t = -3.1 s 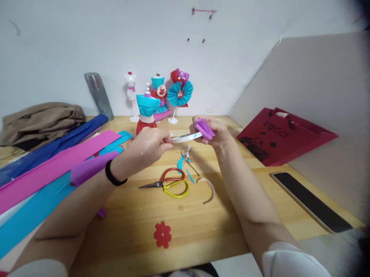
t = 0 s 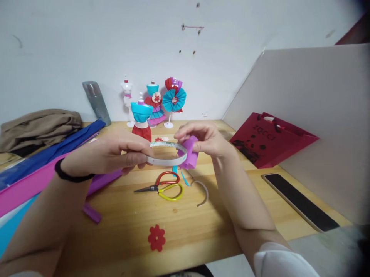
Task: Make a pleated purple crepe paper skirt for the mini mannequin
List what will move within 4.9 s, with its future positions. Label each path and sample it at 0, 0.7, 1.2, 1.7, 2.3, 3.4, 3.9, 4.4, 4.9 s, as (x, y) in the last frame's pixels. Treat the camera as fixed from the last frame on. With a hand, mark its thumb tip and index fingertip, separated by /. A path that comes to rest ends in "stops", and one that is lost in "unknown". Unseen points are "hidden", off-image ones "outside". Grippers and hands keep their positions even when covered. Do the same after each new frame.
white tape roll: (165, 153) (142, 137) (141, 134) (150, 140) (156, 148) (163, 162) (160, 147) (157, 140) (163, 147)
purple crepe paper strip: (190, 152) (170, 154) (174, 159) (164, 183) (159, 211) (158, 214) (143, 213) (142, 206) (147, 211)
left hand: (154, 158)/(143, 163) (124, 141)/(123, 148) (123, 141)/(126, 147) (144, 147)/(144, 157) (154, 155)/(145, 169) (156, 170)/(153, 179) (154, 158)/(149, 171) (150, 152)/(143, 166) (156, 158)/(154, 173)
right hand: (191, 148)/(176, 139) (166, 135)/(170, 134) (173, 142)/(172, 142) (153, 175)/(159, 174) (171, 191)/(165, 193) (163, 212)/(165, 207) (145, 203)/(153, 197) (140, 192)/(156, 183) (153, 197)/(164, 193)

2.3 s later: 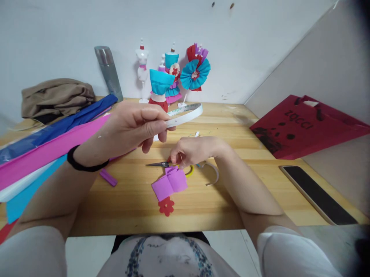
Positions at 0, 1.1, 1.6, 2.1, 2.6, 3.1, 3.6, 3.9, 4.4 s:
white tape roll: (182, 115) (184, 135) (184, 117) (180, 109) (186, 118) (187, 127) (179, 115) (178, 113) (181, 121)
purple crepe paper strip: (169, 183) (169, 186) (159, 181) (160, 174) (166, 178) (181, 189) (170, 169) (166, 165) (176, 168)
left hand: (180, 122)/(166, 139) (175, 142)/(171, 151) (177, 128)/(169, 143) (171, 121)/(162, 137) (177, 129)/(173, 145) (181, 129)/(171, 148) (172, 125)/(168, 140) (170, 124)/(169, 137) (175, 135)/(175, 146)
right hand: (182, 168)/(176, 168) (174, 185)/(176, 181) (162, 173)/(168, 169) (159, 161)/(174, 156) (172, 166)/(182, 165) (177, 166)/(189, 164) (177, 158)/(180, 155) (176, 160)/(180, 157) (184, 159)/(180, 147)

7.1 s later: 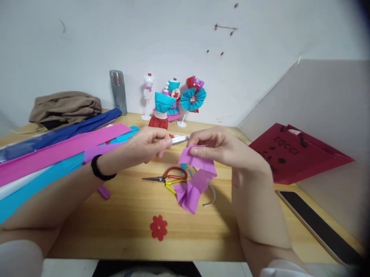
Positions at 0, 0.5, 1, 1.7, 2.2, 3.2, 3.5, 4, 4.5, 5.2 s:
white tape roll: (177, 140) (175, 139) (172, 134) (172, 138) (173, 136) (166, 133) (166, 134) stops
purple crepe paper strip: (197, 174) (196, 171) (190, 169) (191, 170) (189, 171) (187, 166) (188, 168) stops
right hand: (185, 154)/(189, 156) (183, 150)/(188, 153) (178, 145)/(184, 155) (176, 147)/(186, 154) (178, 144)/(188, 152) (178, 146)/(183, 154) (181, 150)/(180, 157) (181, 148)/(179, 154) (180, 146)/(181, 150) (175, 142)/(187, 145)

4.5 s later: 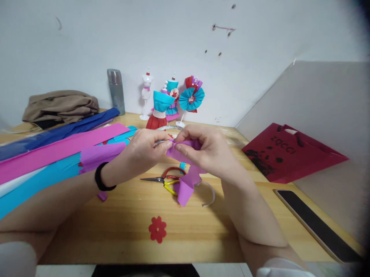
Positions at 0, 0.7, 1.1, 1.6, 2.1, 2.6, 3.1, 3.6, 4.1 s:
right hand: (179, 145)/(180, 150) (174, 141)/(186, 144) (173, 141)/(188, 144) (173, 141)/(184, 145) (175, 143)/(180, 145) (172, 142)/(179, 144) (178, 140)/(184, 144) (178, 140)/(182, 142) (175, 143)/(177, 147)

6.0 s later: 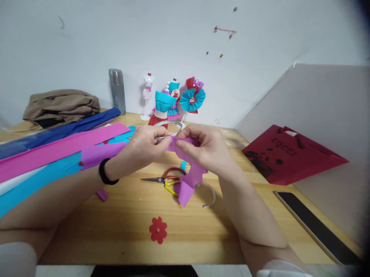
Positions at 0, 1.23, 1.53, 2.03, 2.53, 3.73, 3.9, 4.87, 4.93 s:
purple crepe paper strip: (190, 166) (188, 159) stops
left hand: (169, 138)/(167, 148) (165, 137)/(161, 148) (167, 137)/(163, 148) (167, 139)/(163, 150) (167, 139)/(162, 150) (175, 143)/(167, 155) (171, 140)/(159, 150) (167, 140)/(155, 149) (168, 140)/(155, 148)
right hand: (178, 142)/(179, 146) (177, 145)/(181, 146) (175, 145)/(174, 147) (175, 140)/(181, 145) (173, 141)/(181, 145) (169, 143)/(179, 139) (169, 144)/(174, 138) (172, 142)/(184, 145) (170, 143)/(184, 147)

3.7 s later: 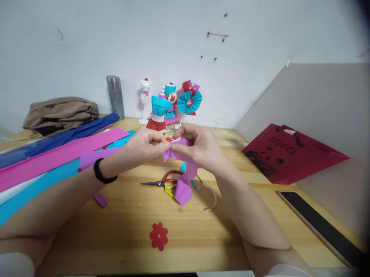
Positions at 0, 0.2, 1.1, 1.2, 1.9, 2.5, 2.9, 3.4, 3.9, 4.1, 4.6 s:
white tape roll: (169, 135) (167, 135) (165, 136) (165, 136) (166, 136) (167, 134) (167, 136) (162, 136) stops
left hand: (172, 147)/(164, 159) (168, 144)/(156, 154) (164, 144)/(153, 153) (165, 143)/(152, 152) (166, 144)/(155, 154) (167, 143)/(154, 153) (171, 144)/(162, 153) (165, 144)/(159, 156) (164, 148)/(153, 160) (166, 146)/(154, 158) (167, 145)/(155, 158)
right hand: (166, 146)/(176, 143) (166, 147)/(171, 142) (169, 145)/(181, 149) (167, 146)/(181, 150) (169, 144)/(180, 145) (169, 143)/(176, 141) (167, 143)/(173, 140) (169, 147)/(164, 128) (170, 157)/(162, 127) (173, 148)/(173, 130) (172, 149)/(180, 153)

